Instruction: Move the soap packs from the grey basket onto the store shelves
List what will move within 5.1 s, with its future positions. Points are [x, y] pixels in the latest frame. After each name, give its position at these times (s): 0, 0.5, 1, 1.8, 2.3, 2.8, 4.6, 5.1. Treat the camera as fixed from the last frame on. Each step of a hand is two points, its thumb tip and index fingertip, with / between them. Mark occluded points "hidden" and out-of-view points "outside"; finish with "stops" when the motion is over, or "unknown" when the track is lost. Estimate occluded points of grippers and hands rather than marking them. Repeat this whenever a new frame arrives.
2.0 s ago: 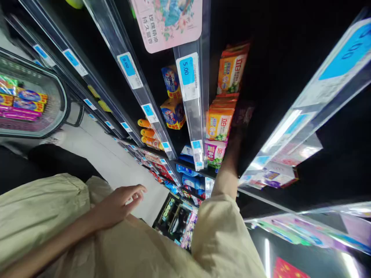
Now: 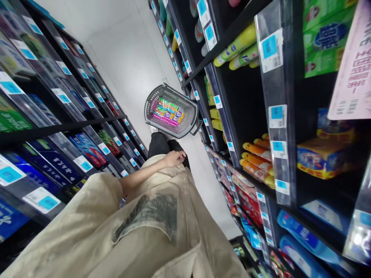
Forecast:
blue and yellow OMO soap pack: [179, 114] [179, 114] [179, 111] [180, 112] [179, 108] [179, 108] [179, 115] [186, 131]
blue and yellow OMO soap pack: [176, 120] [176, 120] [176, 120] [176, 120] [175, 121] [161, 112] [165, 114] [163, 115]
left hand: [183, 159]/[186, 157] [151, 140]/[152, 139] [169, 140]/[171, 141] [178, 136]/[180, 137] [177, 133]/[178, 134] [177, 133]/[178, 134] [164, 114]/[164, 112] [165, 114]/[165, 113]

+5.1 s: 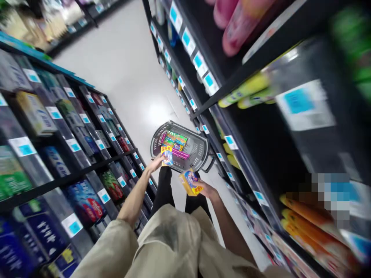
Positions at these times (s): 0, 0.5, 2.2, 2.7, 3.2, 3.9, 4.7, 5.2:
blue and yellow OMO soap pack: [192, 182] [228, 262] outside outside outside outside stops
blue and yellow OMO soap pack: [167, 156] [169, 216] [152, 199] [150, 205] [153, 207] outside [280, 246] [260, 241]
left hand: [168, 158]/[168, 154] [172, 238]/[175, 226] [149, 214]/[154, 206] [146, 222]/[150, 208] [150, 225]/[156, 208] unknown
right hand: [191, 184]/[186, 177] outside/[215, 238] outside outside outside outside/[254, 272] [310, 269]/[285, 235] [262, 271]/[286, 250]

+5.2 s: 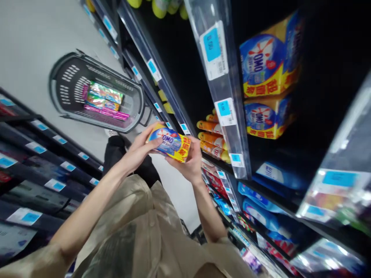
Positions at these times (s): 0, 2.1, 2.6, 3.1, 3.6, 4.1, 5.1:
left hand: [162, 139]/[162, 125] [158, 166]/[163, 158] unknown

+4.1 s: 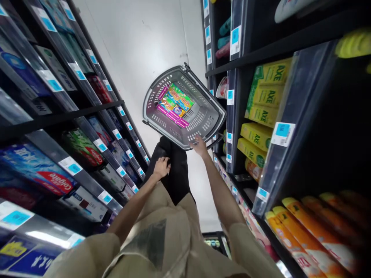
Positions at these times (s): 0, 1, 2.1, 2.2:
pink and white soap pack: hidden [182, 123] [172, 141] [174, 140]
left hand: [169, 165]/[169, 160] [186, 152]/[187, 150] [177, 140]/[170, 135] [176, 140]/[172, 135]
right hand: [188, 143]/[193, 135] [181, 129]/[183, 119] [175, 146]/[170, 131] [180, 147]/[172, 135]

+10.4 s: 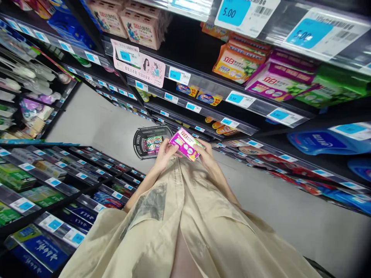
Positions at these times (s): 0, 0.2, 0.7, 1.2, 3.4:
pink and white soap pack: [185, 144] [184, 144] [199, 165] [185, 152] hidden
left hand: [179, 146]/[175, 143] [178, 146]/[173, 145] [190, 179]/[198, 183] [181, 161]/[174, 145] [195, 167]/[201, 165]
right hand: [192, 145]/[189, 140] [191, 145]/[191, 137] [199, 153]/[197, 146] [193, 154]/[194, 154] unknown

